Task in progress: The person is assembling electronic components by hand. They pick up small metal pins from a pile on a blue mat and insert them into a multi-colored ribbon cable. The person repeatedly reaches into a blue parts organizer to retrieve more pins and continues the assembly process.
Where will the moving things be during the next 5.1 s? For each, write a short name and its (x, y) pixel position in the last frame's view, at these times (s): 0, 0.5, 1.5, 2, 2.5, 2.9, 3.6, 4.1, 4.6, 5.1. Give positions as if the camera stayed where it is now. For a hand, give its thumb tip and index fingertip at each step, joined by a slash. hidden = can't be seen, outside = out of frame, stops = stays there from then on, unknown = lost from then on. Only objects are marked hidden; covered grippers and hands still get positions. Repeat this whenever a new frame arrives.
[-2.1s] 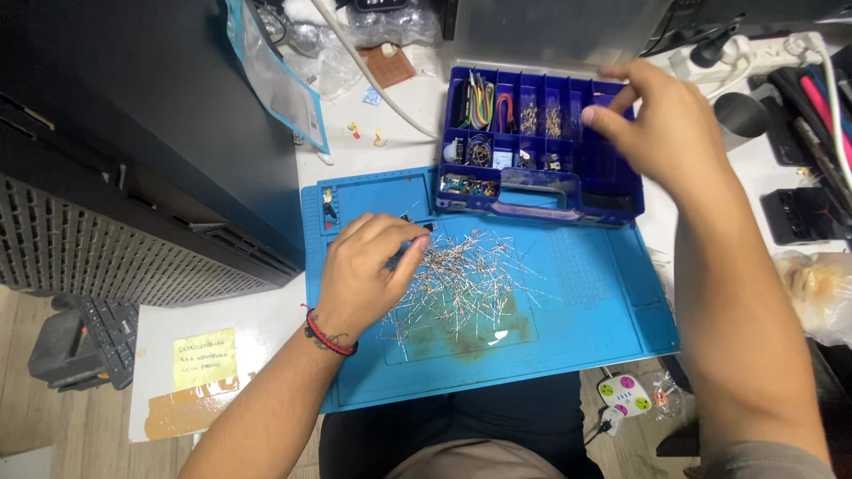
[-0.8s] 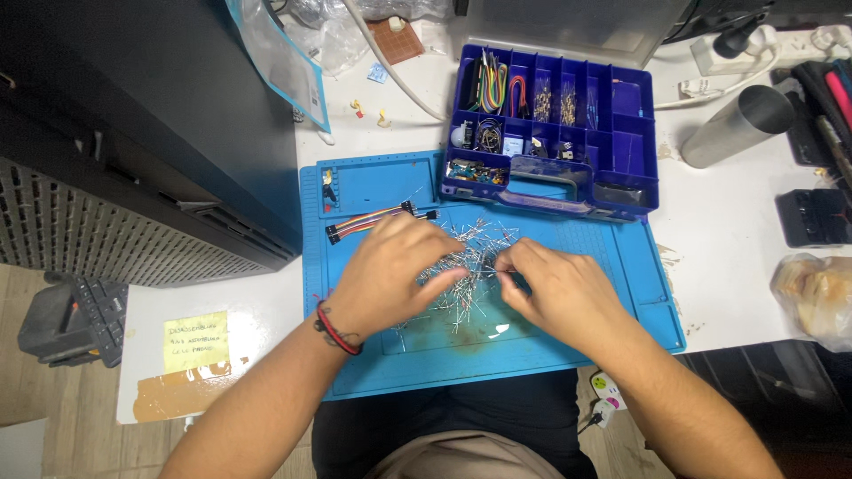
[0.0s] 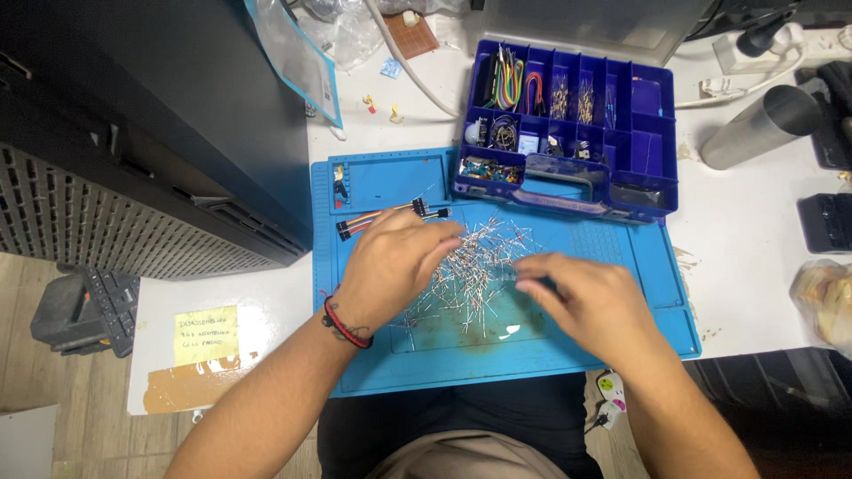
small blue resistor with wire leads: (510, 277) (540, 283) (534, 276) (499, 288) (592, 206) (614, 100) hidden hidden hidden hidden
left hand: (455, 243)/(459, 232) (464, 268)/(459, 266) (470, 264)/(468, 261) (476, 274)/(489, 278) (470, 259)/(470, 250) (460, 245)/(462, 240) (452, 241)/(457, 236) (454, 241)/(456, 235) (453, 241)/(457, 234) (456, 242)/(463, 235)
right hand: (526, 284)/(515, 272) (553, 300)/(550, 291) (538, 288)/(543, 277) (508, 300)/(519, 284) (607, 205)/(607, 199) (620, 104)/(628, 96) (479, 284)/(487, 265) (482, 280)/(488, 269) (473, 272)/(488, 268) (480, 244)/(483, 244)

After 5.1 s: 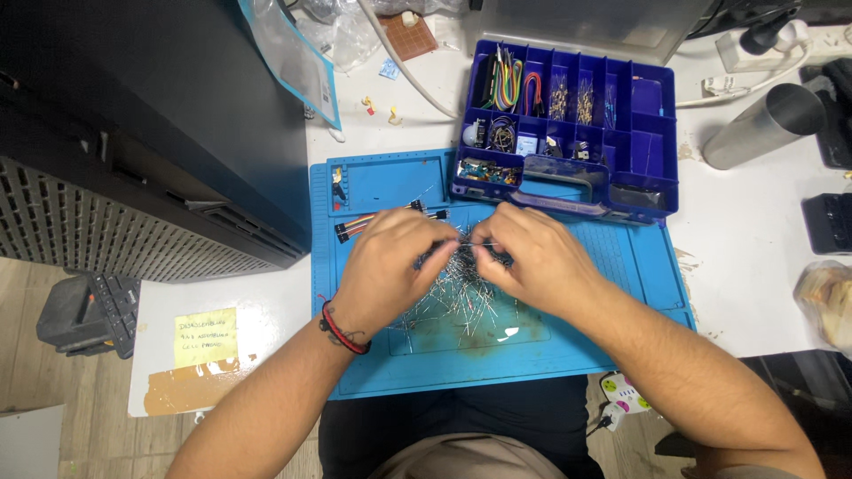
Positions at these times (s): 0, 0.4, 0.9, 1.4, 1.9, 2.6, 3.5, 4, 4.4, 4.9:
small blue resistor with wire leads: hidden hidden hidden hidden (467, 251) (465, 246) (550, 165) (621, 98) hidden hidden
right hand: (477, 248)/(479, 247) (479, 253)/(491, 222) (506, 274)/(508, 270) (497, 275)/(505, 275) (476, 252)/(474, 250) (476, 246)/(474, 226) (558, 161)/(559, 162) (629, 112)/(637, 102) (567, 137)/(573, 138) (472, 233)/(467, 231)

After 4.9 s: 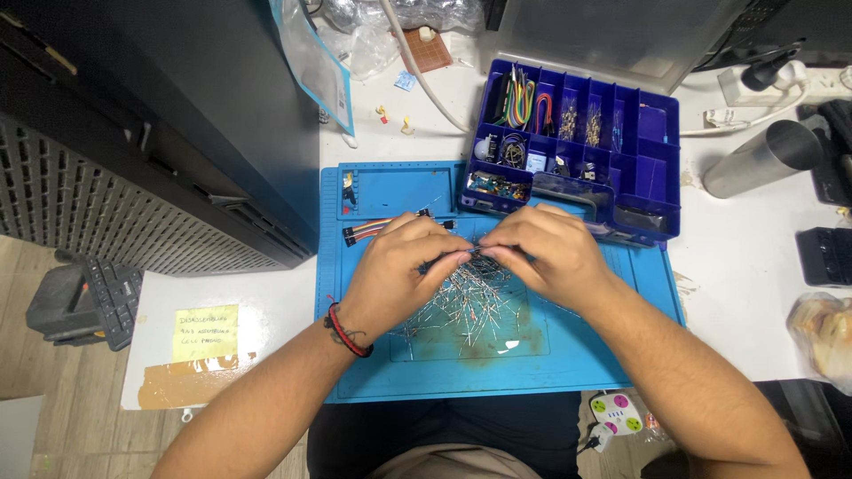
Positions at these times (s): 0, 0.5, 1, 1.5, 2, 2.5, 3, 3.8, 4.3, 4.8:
small blue resistor with wire leads: (477, 247) (475, 250) (474, 247) (471, 248) (503, 216) (629, 129) hidden hidden hidden hidden
left hand: (463, 254)/(471, 248) (462, 255)/(469, 250) (460, 253)/(468, 245) (457, 250)/(470, 244) (464, 252)/(466, 220) (465, 253)/(461, 234) (395, 218)/(417, 216) (442, 273)/(438, 264) (459, 266)/(462, 252) (457, 257)/(462, 250)
right hand: (483, 244)/(478, 241) (479, 243)/(477, 241) (481, 242)/(476, 243) (478, 244)/(473, 245) (513, 222)/(513, 224) (639, 128)/(646, 127) (517, 226)/(517, 212) (469, 274)/(475, 269) (473, 257)/(466, 255) (477, 252)/(474, 250)

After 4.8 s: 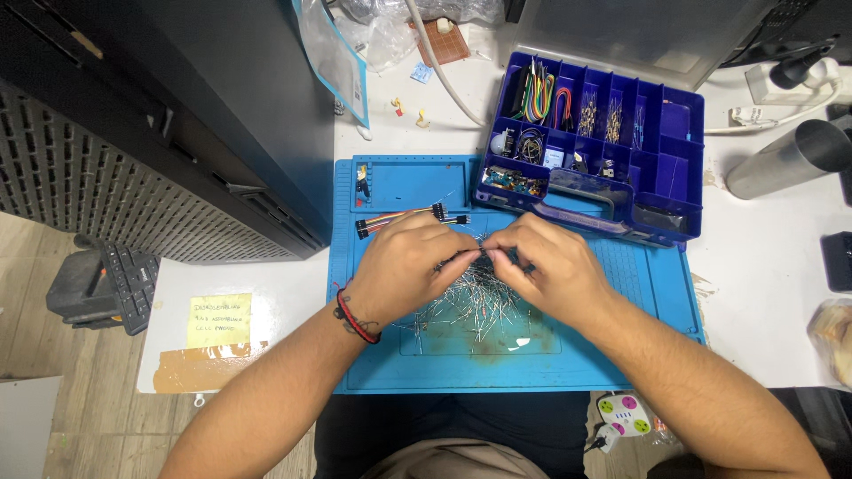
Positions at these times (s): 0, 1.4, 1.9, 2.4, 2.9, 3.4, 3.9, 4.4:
left hand: (472, 252)/(477, 245) (477, 250)/(481, 245) (481, 257)/(491, 257) (481, 253)/(485, 246) (481, 256)/(489, 253) (486, 263)/(489, 256) (483, 259)/(486, 257) (491, 270)/(494, 264)
right hand: (492, 248)/(488, 246) (489, 251)/(487, 252) (492, 256)/(497, 263) (491, 251)/(491, 253) (494, 250)/(494, 253) stops

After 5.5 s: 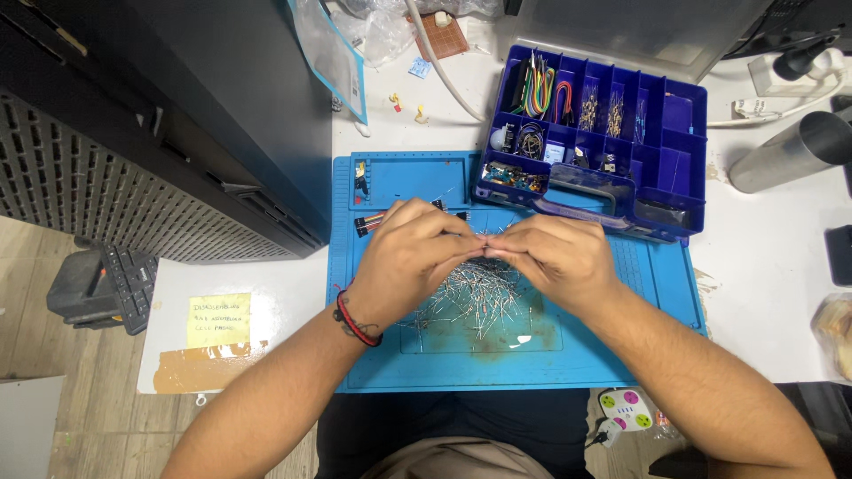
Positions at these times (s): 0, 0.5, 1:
small blue resistor with wire leads: (485, 245) (463, 207) (460, 216)
left hand: (477, 250)/(482, 245) (451, 217)/(457, 210) (449, 217)/(454, 211)
right hand: (491, 241)/(489, 246) (495, 267)/(499, 269) (497, 276)/(496, 283)

